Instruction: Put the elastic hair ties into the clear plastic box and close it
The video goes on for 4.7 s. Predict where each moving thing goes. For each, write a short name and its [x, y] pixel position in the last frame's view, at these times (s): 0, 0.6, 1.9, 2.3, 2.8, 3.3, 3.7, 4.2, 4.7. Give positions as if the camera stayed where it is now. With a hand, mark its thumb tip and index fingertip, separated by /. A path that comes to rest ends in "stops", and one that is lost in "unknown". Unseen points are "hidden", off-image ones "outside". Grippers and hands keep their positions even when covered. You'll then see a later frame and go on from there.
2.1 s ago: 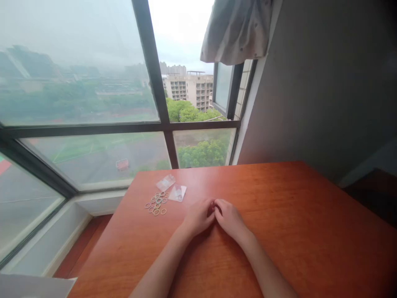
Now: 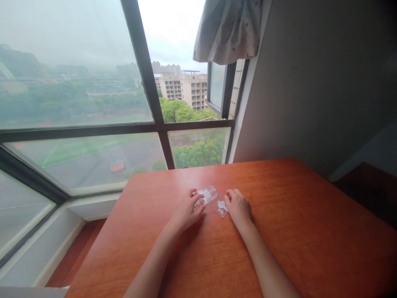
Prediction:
clear plastic box: [208, 195] [196, 188] [196, 188] [196, 188] [196, 188] [196, 187] [196, 192] [200, 199] [198, 199]
clear plastic lid: [222, 207] [214, 198] [212, 193] [212, 193] [212, 193] [211, 194] [212, 194] [214, 199] [215, 198]
pile of pastel hair ties: hidden [189, 214] [200, 216] [204, 219] [204, 219] [205, 226] stops
left hand: [203, 205]/[205, 199] [188, 199]/[190, 189] [187, 227]/[187, 218] [197, 220]/[201, 214] [196, 213]/[199, 216] [191, 199]/[194, 192] [192, 201]/[194, 199] [195, 207]/[198, 208] [193, 215]/[196, 214]
right hand: [228, 196]/[227, 196] [221, 202]/[215, 194] [205, 213]/[202, 209] [209, 212]/[205, 214] [213, 211]/[208, 213] [216, 206]/[210, 202] [217, 206]/[212, 204] [215, 207]/[212, 209] [215, 218]/[210, 220]

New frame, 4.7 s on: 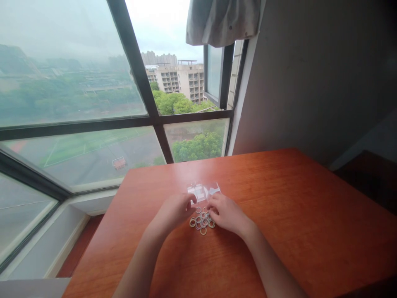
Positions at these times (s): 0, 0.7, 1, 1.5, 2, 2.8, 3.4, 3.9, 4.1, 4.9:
pastel hair tie: hidden hidden hidden hidden hidden hidden hidden hidden [206, 212] [205, 196]
left hand: [191, 209]/[194, 208] [196, 222]/[199, 218] [197, 226]/[199, 218] [200, 235]/[205, 217] [197, 226]/[200, 220] [196, 205]/[197, 202] [195, 205]/[197, 202] [190, 199]/[194, 192] [189, 198]/[194, 193] [203, 198]/[203, 200]
right hand: [213, 211]/[209, 214] [214, 218]/[207, 220] [219, 221]/[214, 219] [216, 224]/[211, 222] [213, 222]/[209, 222] [215, 206]/[209, 203] [214, 205]/[210, 204] [207, 213]/[207, 215] [208, 213]/[207, 216] [208, 198]/[208, 200]

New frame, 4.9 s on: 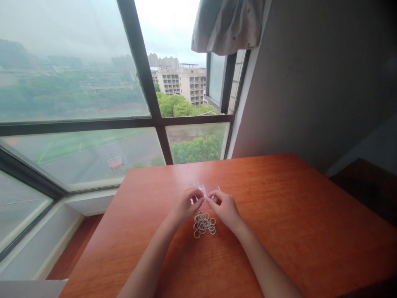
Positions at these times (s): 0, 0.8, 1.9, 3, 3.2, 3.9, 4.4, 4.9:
pastel hair tie: hidden hidden [204, 214] [206, 197] [203, 195] hidden hidden hidden
left hand: [203, 200]/[203, 202] [191, 188]/[191, 188] [190, 188]/[191, 187] [205, 198]/[204, 199] [202, 196]/[201, 197] [191, 188]/[191, 188] stops
right hand: [208, 200]/[208, 201] [208, 200]/[207, 202] [207, 215]/[204, 215] [208, 198]/[209, 199] [209, 197]/[210, 198] [208, 204]/[206, 204] [206, 220]/[202, 221] [204, 222]/[202, 224]

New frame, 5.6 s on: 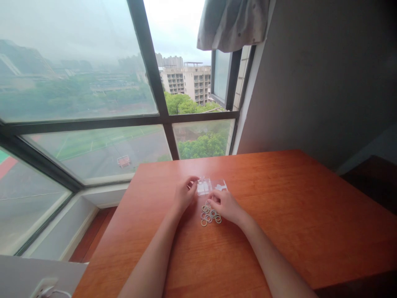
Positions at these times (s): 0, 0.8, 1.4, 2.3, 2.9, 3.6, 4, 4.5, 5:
pastel hair tie: [208, 199] [213, 189] hidden hidden hidden hidden hidden hidden hidden
pastel hair tie: hidden hidden hidden [207, 212] [213, 188] hidden hidden hidden hidden
pastel hair tie: hidden hidden hidden hidden hidden hidden hidden [207, 217] [210, 208]
left hand: [197, 183]/[199, 181] [210, 191]/[213, 192] [196, 182]/[197, 184] [195, 182]/[196, 183] [208, 185]/[209, 186] [200, 181]/[200, 183] [197, 183]/[197, 182] stops
right hand: [210, 202]/[209, 203] [216, 189]/[216, 191] [215, 192]/[214, 193] [211, 215]/[207, 216] [216, 190]/[216, 191] [216, 191]/[214, 192] [213, 201]/[210, 202] [212, 220]/[205, 218] [213, 211]/[210, 213]

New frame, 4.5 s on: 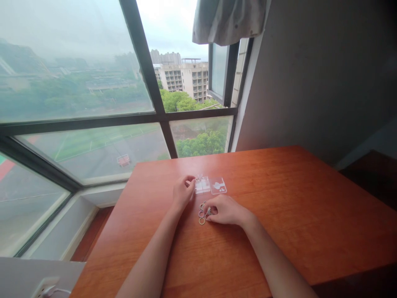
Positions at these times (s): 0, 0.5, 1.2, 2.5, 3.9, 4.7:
pastel hair tie: [205, 215] [208, 207] [213, 187] hidden hidden hidden
left hand: [195, 181]/[195, 180] [194, 181]/[195, 180] [210, 191]/[213, 191] [193, 180]/[193, 181] [202, 184]/[204, 184] [209, 192]/[211, 192]
right hand: [211, 218]/[203, 217] [211, 209]/[208, 211] [215, 189]/[215, 190] [212, 206]/[210, 208] [213, 194]/[211, 195] [214, 191]/[213, 191]

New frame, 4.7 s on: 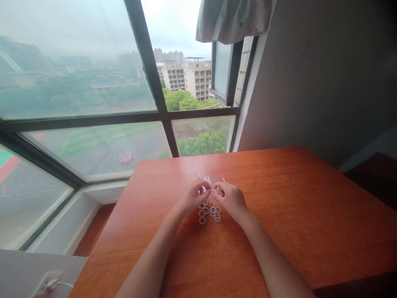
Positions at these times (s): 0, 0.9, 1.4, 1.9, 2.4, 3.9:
left hand: [209, 192]/[212, 192] [193, 178]/[193, 178] [195, 178]/[196, 179] [196, 178]/[196, 180] [196, 178]/[196, 180] [198, 183]/[199, 184]
right hand: [215, 191]/[214, 191] [219, 200]/[216, 201] [224, 212]/[219, 212] [217, 205]/[214, 207] [214, 212]/[211, 209] [218, 196]/[217, 197]

